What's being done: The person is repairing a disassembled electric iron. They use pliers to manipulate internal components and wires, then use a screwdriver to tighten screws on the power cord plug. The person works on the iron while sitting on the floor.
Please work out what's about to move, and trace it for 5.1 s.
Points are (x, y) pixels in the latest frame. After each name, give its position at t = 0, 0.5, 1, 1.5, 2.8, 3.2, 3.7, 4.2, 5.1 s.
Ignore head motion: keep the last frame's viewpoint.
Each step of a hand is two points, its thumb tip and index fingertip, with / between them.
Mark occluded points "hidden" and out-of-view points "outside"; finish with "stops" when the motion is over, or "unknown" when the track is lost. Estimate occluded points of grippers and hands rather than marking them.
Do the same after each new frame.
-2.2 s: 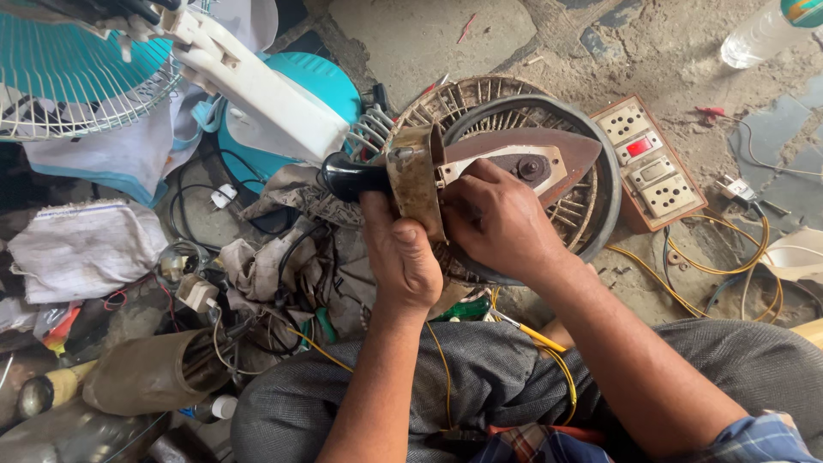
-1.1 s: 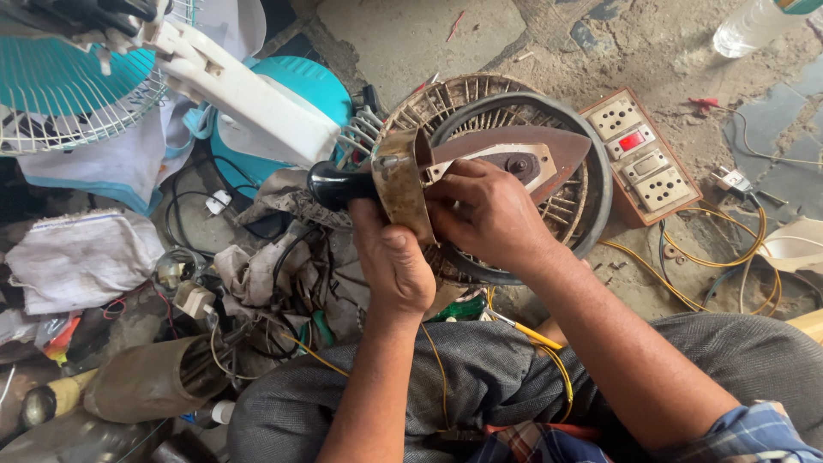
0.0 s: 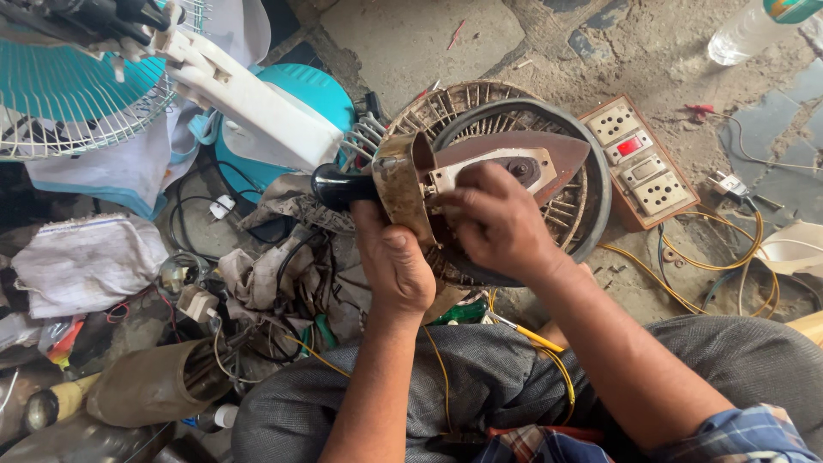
right hand: (463, 219)/(441, 199) (461, 215)/(446, 204) (448, 223)/(438, 203) (446, 218)/(442, 197) (434, 213)/(432, 199) (442, 216)/(431, 199) (435, 201)/(434, 186) (432, 204)/(426, 181) (437, 214)/(431, 196)

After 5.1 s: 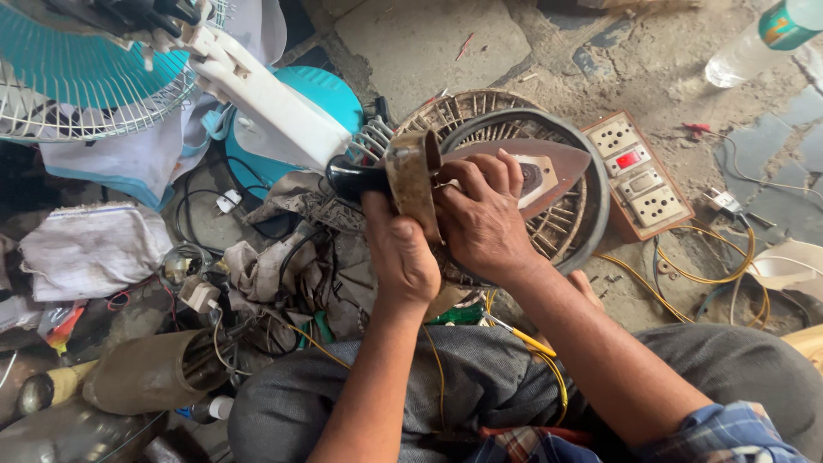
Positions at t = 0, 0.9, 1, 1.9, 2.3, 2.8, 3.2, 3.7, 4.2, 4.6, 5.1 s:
red-handled combination pliers: (492, 433) (517, 449) outside (518, 180) (513, 183) (516, 180) (516, 185) (529, 180) (521, 187) stops
left hand: (398, 235)/(400, 167) (312, 213)/(327, 184) (280, 183)/(327, 161) (305, 179)/(370, 177) (306, 179)/(372, 177) stops
right hand: (440, 216)/(435, 197) (537, 458)/(533, 435) outside/(522, 442) (586, 187)/(520, 170) (552, 200)/(525, 177) (575, 189)/(519, 174) (561, 203)/(523, 174) (584, 200)/(531, 174) (563, 206)/(507, 194) (567, 193)/(521, 172) (572, 202)/(526, 177)

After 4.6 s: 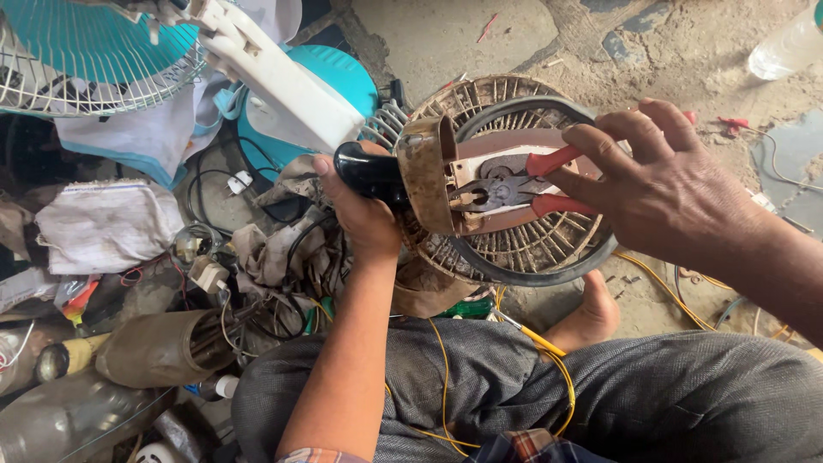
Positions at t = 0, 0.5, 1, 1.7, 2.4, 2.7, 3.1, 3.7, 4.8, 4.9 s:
electric iron with black handle and metal cover: (426, 176) (426, 177) (425, 178) (425, 176) (425, 175) (430, 175) (426, 175) (424, 172) (552, 196) (550, 196)
red-handled combination pliers: (540, 184) (542, 184) (537, 190) (538, 185) (547, 169) (538, 172) (536, 170) (539, 172) (519, 423) (519, 423)
left hand: (314, 165)/(385, 168) (312, 165)/(385, 169) (310, 166)/(383, 170) (312, 164)/(383, 166) (311, 164)/(383, 167) (318, 162)/(385, 164) (314, 164)/(385, 164) (311, 162)/(383, 167) (543, 140)/(502, 118) (473, 185)/(447, 140)
right hand: (590, 197)/(541, 172) (595, 208)/(547, 177) (586, 207)/(529, 194) (583, 205)/(550, 178) (588, 193)/(543, 157) (580, 189)/(548, 165) (578, 192)/(551, 162) (589, 194)/(536, 178) (593, 206)/(656, 130) (586, 190)/(618, 134)

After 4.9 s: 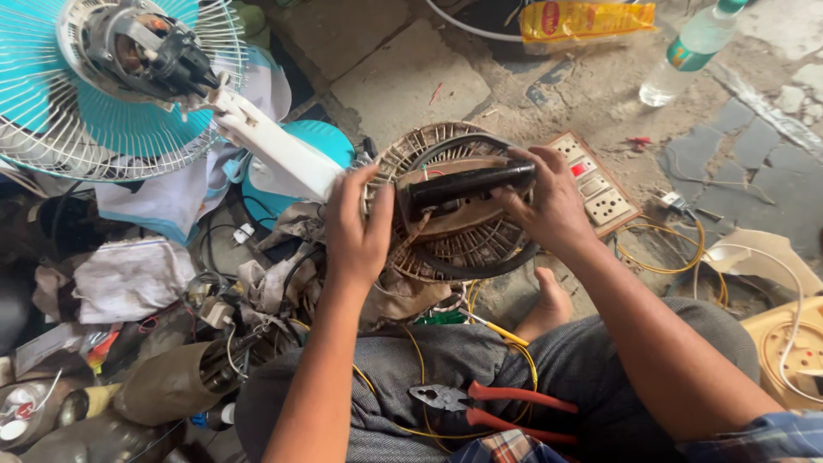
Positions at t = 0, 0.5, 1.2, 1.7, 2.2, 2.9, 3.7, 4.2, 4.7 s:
electric iron with black handle and metal cover: (463, 199) (449, 186) (452, 191) (449, 196) (451, 197) (453, 196) (439, 188) stops
left hand: (393, 191)/(375, 164) (416, 240)/(389, 200) (428, 237)/(390, 174) stops
right hand: (496, 195)/(512, 151) (480, 165)/(482, 149) (480, 181)/(483, 145) (634, 236)/(642, 236) (653, 280)/(664, 279) (644, 271)/(671, 266) (460, 193)/(456, 186) (460, 193)/(454, 185) (476, 194)/(463, 184)

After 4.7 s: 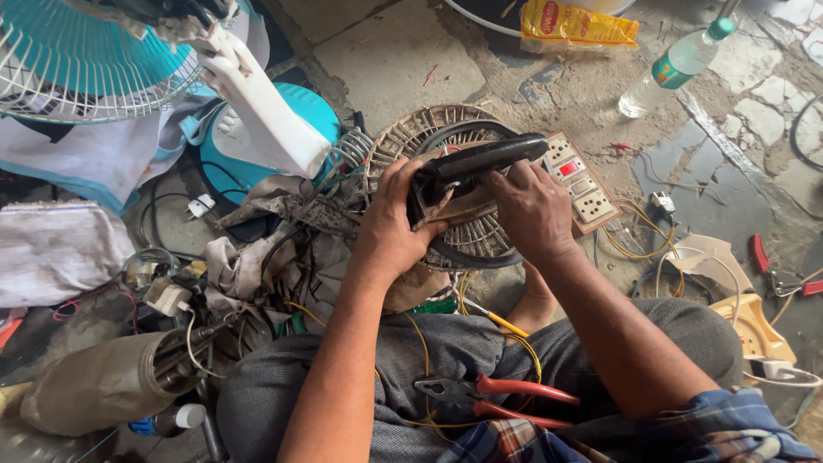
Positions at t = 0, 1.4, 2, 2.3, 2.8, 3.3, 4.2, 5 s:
right hand: (499, 185)/(485, 174) (615, 279)/(616, 273) (624, 245)/(625, 237) (550, 210)/(553, 197) (485, 177)/(493, 177) (589, 182)/(584, 171) (809, 328)/(805, 327) (628, 292)/(629, 290)

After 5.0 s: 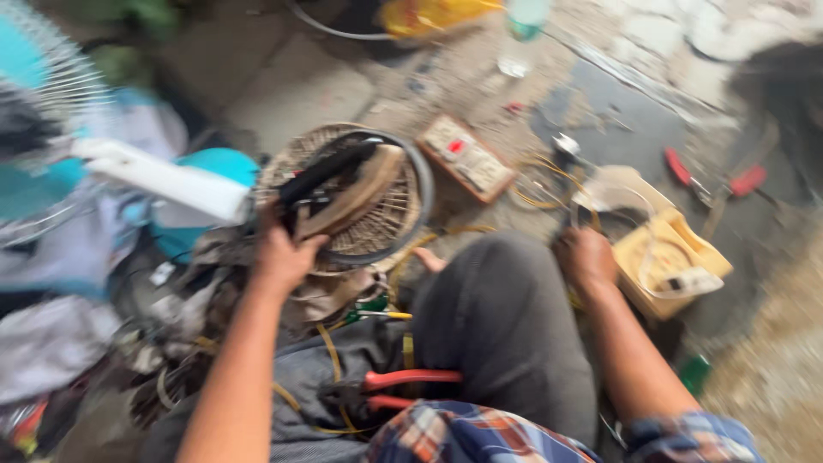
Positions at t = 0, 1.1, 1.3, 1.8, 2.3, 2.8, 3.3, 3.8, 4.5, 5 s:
electric iron with black handle and metal cover: (339, 189) (314, 193) (319, 191) (323, 191) (326, 190) (325, 191) (320, 192) (341, 192) (342, 192) (325, 192)
left hand: (324, 238)/(280, 196) (310, 240)/(256, 190) (311, 240)/(258, 189) (314, 241)/(263, 187) stops
right hand: (555, 245)/(559, 242) (333, 189)/(333, 180) (343, 189)/(351, 185) (345, 189)/(352, 185) (345, 188)/(352, 183) (345, 189)/(349, 184) (341, 189)/(345, 184) (415, 180)/(414, 152) (404, 178)/(411, 152) (342, 191)/(343, 183)

